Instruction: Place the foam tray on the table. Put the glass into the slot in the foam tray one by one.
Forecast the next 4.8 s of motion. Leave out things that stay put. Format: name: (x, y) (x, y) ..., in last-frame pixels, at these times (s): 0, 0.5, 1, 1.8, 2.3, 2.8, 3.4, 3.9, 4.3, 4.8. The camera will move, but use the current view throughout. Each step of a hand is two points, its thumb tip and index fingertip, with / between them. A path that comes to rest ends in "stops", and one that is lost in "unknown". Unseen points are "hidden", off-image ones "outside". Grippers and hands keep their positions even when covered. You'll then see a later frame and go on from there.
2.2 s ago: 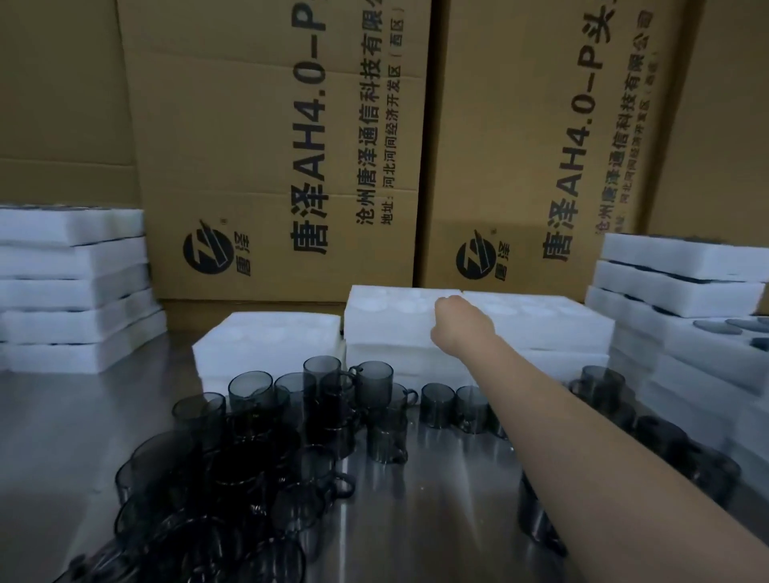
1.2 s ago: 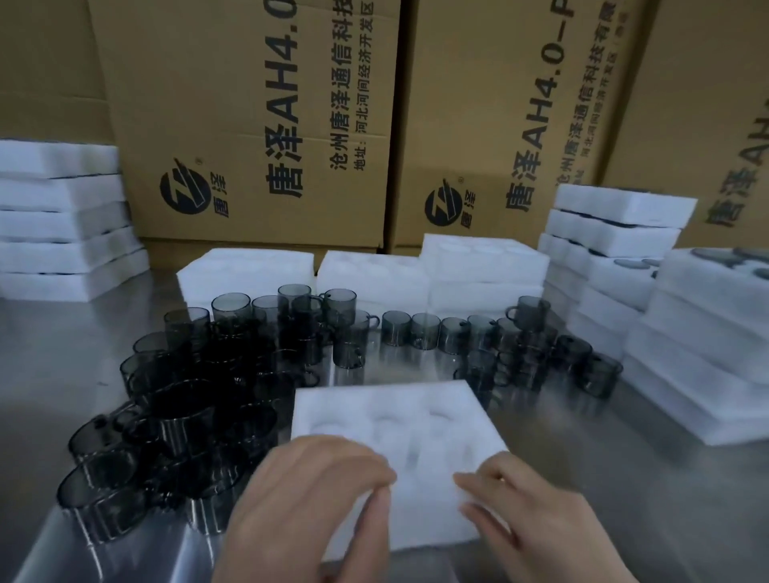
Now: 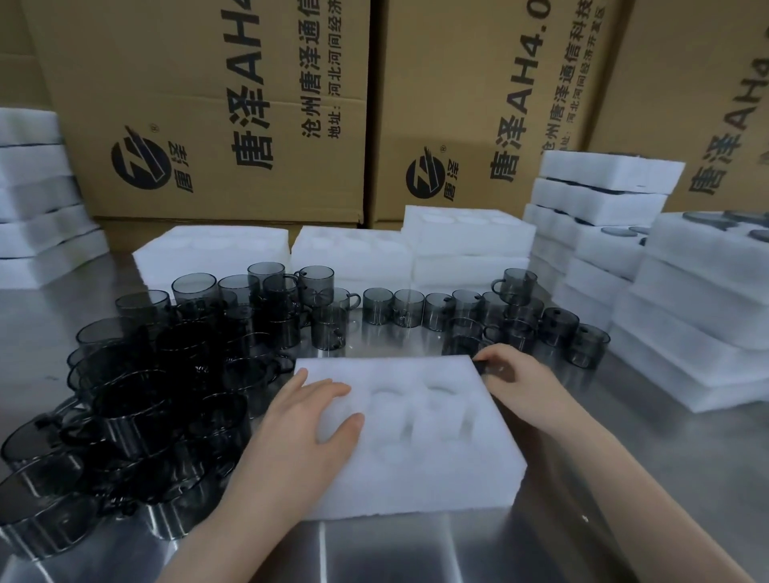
white foam tray: (408, 433) (407, 465) stops
small smoked glass mug: (483, 367) (473, 307) (389, 332) (393, 328) (403, 353) (392, 327) (401, 339) (398, 344) (370, 313) (366, 312)
left hand: (357, 410)/(352, 378) (393, 391)/(366, 335) (407, 357)/(401, 317) (399, 374)/(396, 311) (411, 387)/(407, 334) (408, 364)/(385, 317) (409, 385)/(404, 326) (409, 388)/(403, 334) (390, 349)/(371, 309) (376, 327)/(378, 317)
right hand: (481, 378)/(472, 366) (499, 317)/(495, 325) (387, 352)/(390, 310) (411, 335)/(401, 323) (377, 336)/(412, 335) (417, 328)/(396, 304) (414, 323)/(400, 323) (403, 320)/(410, 333) (400, 329)/(397, 349) (399, 329)/(385, 340)

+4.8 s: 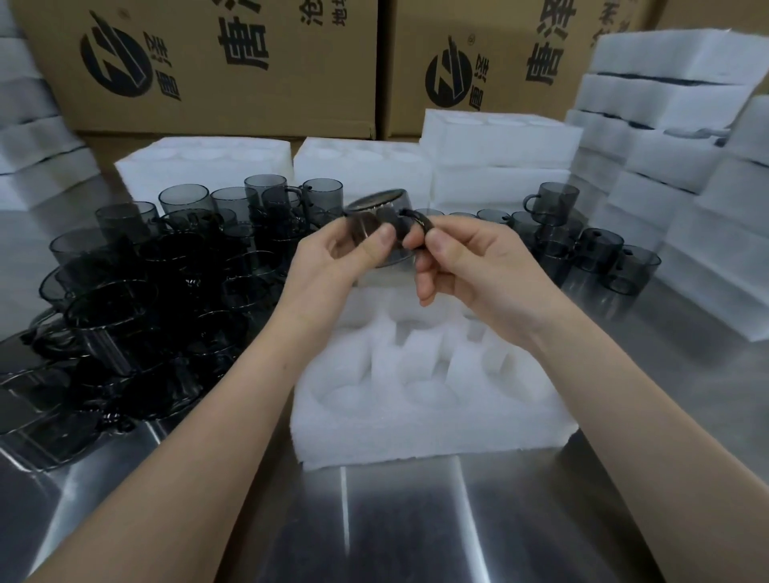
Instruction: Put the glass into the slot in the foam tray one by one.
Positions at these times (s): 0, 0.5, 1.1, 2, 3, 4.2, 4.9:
small smoked glass mug: (380, 225) (393, 232) (418, 237) (433, 249) (422, 252) (331, 317) (350, 313)
left hand: (392, 233)/(395, 224) (403, 251)/(401, 223) (410, 253)/(410, 200) (442, 289)/(422, 210) (418, 259)/(414, 201) (315, 308)/(341, 274) (341, 298)/(353, 281)
right hand: (421, 235)/(404, 246) (429, 222)/(426, 265) (415, 231)/(401, 217) (451, 208)/(419, 232) (428, 226)/(410, 209) (324, 324)/(300, 277) (477, 267)/(479, 240)

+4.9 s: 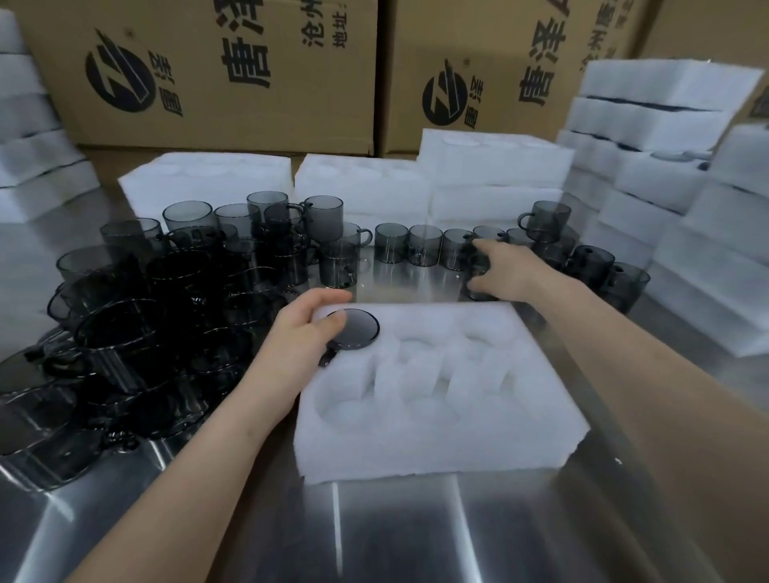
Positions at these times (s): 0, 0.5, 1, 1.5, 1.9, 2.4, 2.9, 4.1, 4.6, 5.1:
small smoked glass mug: (351, 329) (357, 331) (364, 332) (372, 334) stops
small smoked glass mug: (479, 272) (412, 258) (418, 280) (409, 267) (418, 285) (403, 248) (419, 278) (395, 251) (395, 246) (402, 254)
left hand: (342, 315)/(354, 298) (433, 307)/(391, 222) (440, 316)/(419, 239) (426, 309)/(424, 251) (452, 320)/(430, 251) (427, 278)/(402, 233) (417, 317)/(418, 246) (406, 280)/(380, 235) (400, 259)/(388, 235) (407, 270)/(399, 249)
right hand: (473, 283)/(476, 256) (400, 262)/(426, 232) (401, 279)/(421, 258) (419, 289)/(409, 247) (428, 231)/(433, 260) (433, 253)/(397, 237) (412, 278)/(423, 247) (432, 242)/(429, 262) (424, 266)/(412, 269) (434, 237)/(435, 286)

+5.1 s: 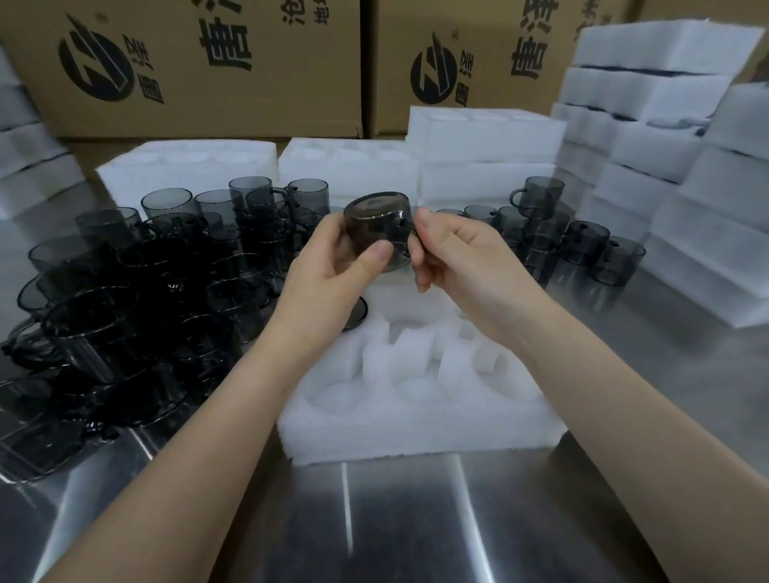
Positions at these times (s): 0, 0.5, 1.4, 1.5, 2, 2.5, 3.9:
small smoked glass mug: (380, 230) (387, 226) (408, 242) (408, 244) (420, 249) (406, 255) (417, 258)
left hand: (387, 247)/(380, 227) (384, 227)/(394, 221) (421, 290)/(391, 212) (426, 293)/(401, 210) (419, 299)/(416, 189) (413, 276)/(397, 195) (346, 238)/(359, 240)
right hand: (414, 212)/(416, 262) (408, 226)/(401, 206) (420, 204)/(375, 232) (421, 206)/(379, 236) (424, 203)/(368, 230) (414, 231)/(386, 222) (427, 265)/(404, 238)

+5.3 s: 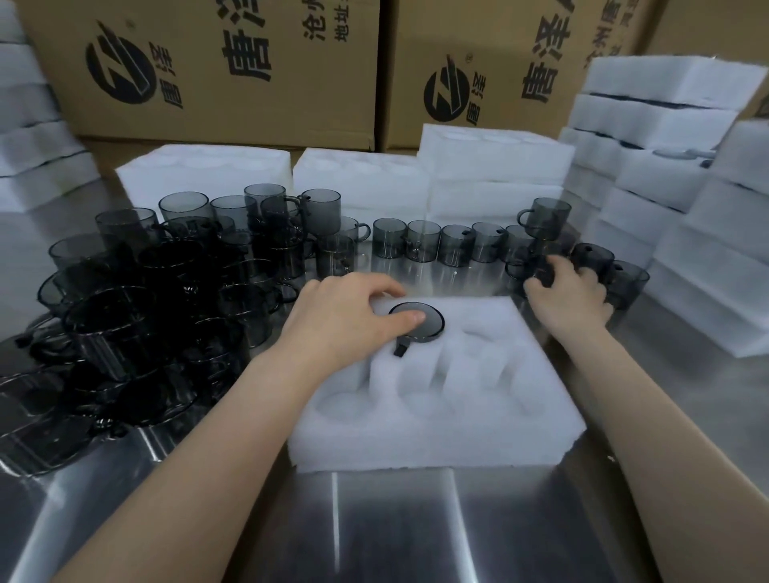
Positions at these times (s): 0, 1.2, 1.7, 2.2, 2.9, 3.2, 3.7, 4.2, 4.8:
small smoked glass mug: (540, 276) (415, 264) (410, 250) (427, 275) (434, 254) (437, 259) (434, 261) (424, 250) (445, 257)
left hand: (423, 309)/(406, 291) (439, 314)/(407, 256) (423, 301)/(407, 244) (450, 323)/(432, 250) (458, 299)/(420, 196) (452, 301)/(425, 194) (458, 302)/(425, 215) (457, 289)/(403, 219) (438, 281)/(432, 227)
right hand: (533, 283)/(549, 262) (411, 270)/(433, 254) (441, 257)/(424, 238) (426, 238)/(451, 258) (424, 257)/(427, 225) (411, 264)/(427, 231) (459, 219)/(430, 226) (428, 251)/(421, 222) (467, 216)/(439, 210)

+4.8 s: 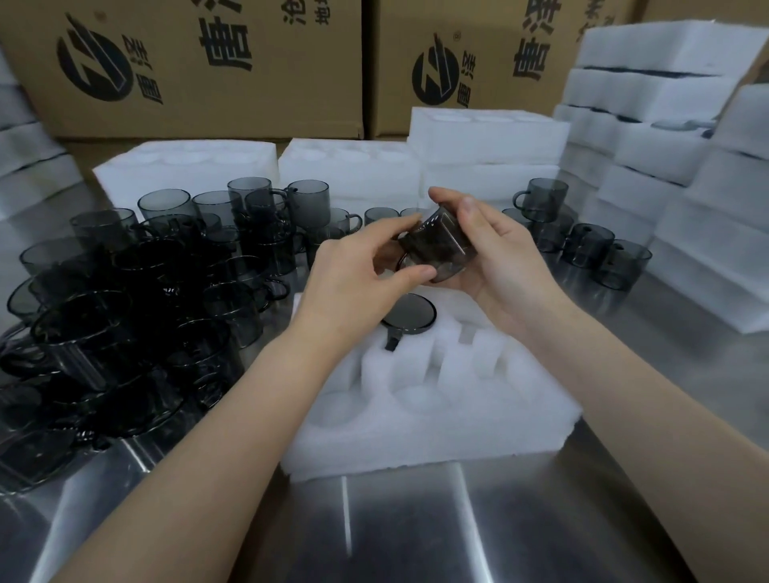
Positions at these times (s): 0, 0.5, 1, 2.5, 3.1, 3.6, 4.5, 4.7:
small smoked glass mug: (437, 244) (442, 230) (430, 243) (408, 245) (393, 243) (410, 255) (426, 262) (430, 256)
left hand: (431, 269)/(422, 213) (423, 270)/(423, 198) (435, 287)/(419, 209) (420, 278)/(415, 194) (388, 226)/(399, 210) (420, 263)/(417, 208) (437, 297)/(434, 217) (438, 290)/(432, 213)
right hand: (459, 200)/(429, 194) (462, 188)/(403, 218) (447, 206)/(415, 217) (435, 222)/(440, 253) (440, 226)/(416, 238) (451, 198)/(461, 269) (417, 240)/(442, 231) (451, 206)/(437, 226)

